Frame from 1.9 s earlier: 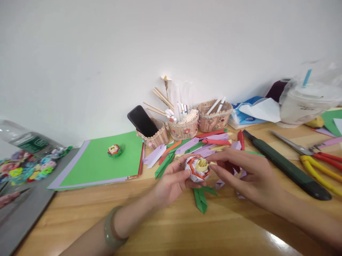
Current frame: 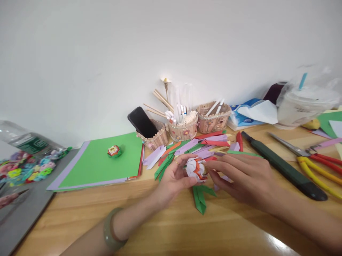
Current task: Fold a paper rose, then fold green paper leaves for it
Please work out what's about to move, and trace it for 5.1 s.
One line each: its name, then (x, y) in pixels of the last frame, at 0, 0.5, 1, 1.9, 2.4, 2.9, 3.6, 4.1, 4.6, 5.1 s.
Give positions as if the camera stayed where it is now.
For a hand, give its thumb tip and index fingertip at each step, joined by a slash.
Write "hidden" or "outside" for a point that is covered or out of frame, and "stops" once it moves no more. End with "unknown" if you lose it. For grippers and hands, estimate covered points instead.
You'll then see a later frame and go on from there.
left hand: (199, 180)/(196, 157) (199, 182)/(191, 161) (199, 183)/(194, 165) (193, 182)/(196, 172) (193, 181)/(197, 172) (191, 181)/(197, 175) (192, 181)/(204, 178) stops
right hand: (211, 168)/(207, 168) (210, 168)/(204, 171) (206, 167)/(208, 177) (208, 165)/(207, 175) (208, 171)/(205, 178) (207, 165)/(220, 186) (206, 172)/(201, 179) (203, 170)/(205, 178) (205, 173)/(212, 183) (204, 174)/(208, 180)

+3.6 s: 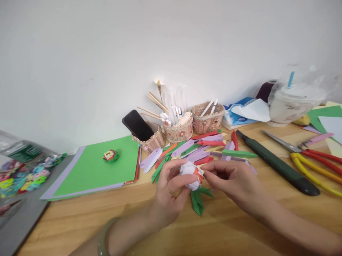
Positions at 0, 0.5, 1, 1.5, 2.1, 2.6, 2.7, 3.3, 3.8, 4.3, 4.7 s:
white, orange and yellow paper rose: (191, 176) (191, 177) (191, 177) (191, 175) (190, 168) (192, 169) (192, 169) (190, 165) (193, 170) (192, 168) (191, 167)
left hand: (188, 183)/(198, 180) (187, 183)/(197, 181) (189, 183)/(195, 179) (189, 183)/(197, 179) (189, 176)/(191, 168) (189, 177)/(195, 169) (190, 178)/(195, 170) (196, 178)/(186, 159) (194, 179)/(193, 158) (190, 175)/(192, 155) (187, 170)/(190, 152)
right hand: (201, 173)/(197, 180) (198, 172)/(201, 179) (199, 174)/(207, 184) (199, 176)/(203, 181) (199, 166)/(201, 173) (199, 166)/(201, 173) (198, 167)/(202, 174) (208, 163)/(201, 160) (205, 162)/(202, 166) (206, 160)/(204, 167) (209, 156)/(203, 158)

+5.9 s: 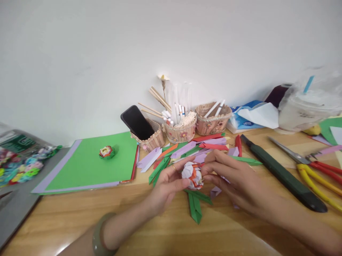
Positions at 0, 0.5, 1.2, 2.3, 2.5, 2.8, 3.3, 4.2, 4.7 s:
left hand: (192, 182)/(194, 158) (191, 178)/(190, 154) (192, 180)/(193, 157) (191, 176)/(191, 155) (187, 171)/(190, 157) (181, 163)/(195, 166) (185, 170)/(198, 172) (188, 167)/(198, 175) (181, 161)/(199, 179)
right hand: (209, 172)/(207, 182) (212, 173)/(207, 172) (213, 177)/(207, 173) (220, 168)/(206, 164) (213, 174)/(203, 167) (208, 173)/(198, 162) (201, 178)/(201, 178) (207, 179)/(205, 183) (201, 186)/(193, 170)

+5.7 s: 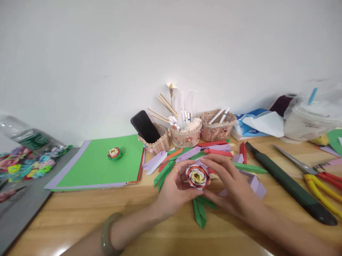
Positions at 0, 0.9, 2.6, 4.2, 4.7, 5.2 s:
white, orange and yellow paper rose: (198, 176) (183, 165) (123, 147) stops
left hand: (204, 192)/(195, 164) (190, 171)/(179, 152) unknown
right hand: (204, 182)/(199, 162) (202, 180)/(197, 159) (205, 194)/(197, 192) unknown

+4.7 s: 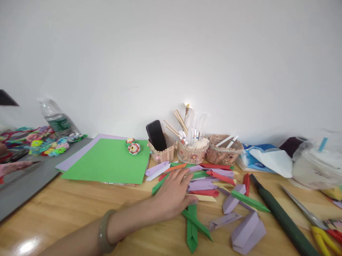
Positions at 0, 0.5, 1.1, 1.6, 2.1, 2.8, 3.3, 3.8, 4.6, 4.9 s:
folded green paper leaf: hidden hidden (191, 168) (192, 168) (201, 164) (195, 182) (198, 172) (206, 169) (213, 163) (213, 163)
left hand: (196, 198)/(193, 174) (180, 175)/(183, 174) (183, 175)/(185, 175) (184, 172)/(186, 169) (195, 171)/(196, 165) (194, 182)/(195, 179) (188, 168)/(188, 169) (187, 164)/(190, 163) (199, 182)/(194, 179) (198, 182)/(194, 176)

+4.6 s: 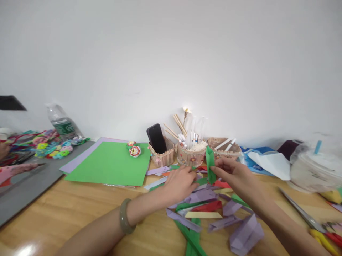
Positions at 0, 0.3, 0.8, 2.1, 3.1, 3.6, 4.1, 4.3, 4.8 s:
folded green paper leaf: (211, 165) (210, 165) (210, 165) (211, 165) (205, 169) (205, 167) (205, 168) (205, 168) (203, 167)
left hand: (198, 184)/(193, 181) (197, 184)/(193, 178) (197, 184)/(192, 179) (193, 181)/(193, 177) (198, 180)/(198, 177) (210, 180)/(199, 171) (212, 180)/(199, 170) (213, 181)/(199, 169) (209, 176)/(201, 170)
right hand: (210, 166)/(213, 172) (209, 166)/(212, 171) (211, 167)/(213, 172) (211, 167)/(214, 171) (208, 174)/(211, 178) (208, 171)/(211, 177) (205, 171)/(208, 174) stops

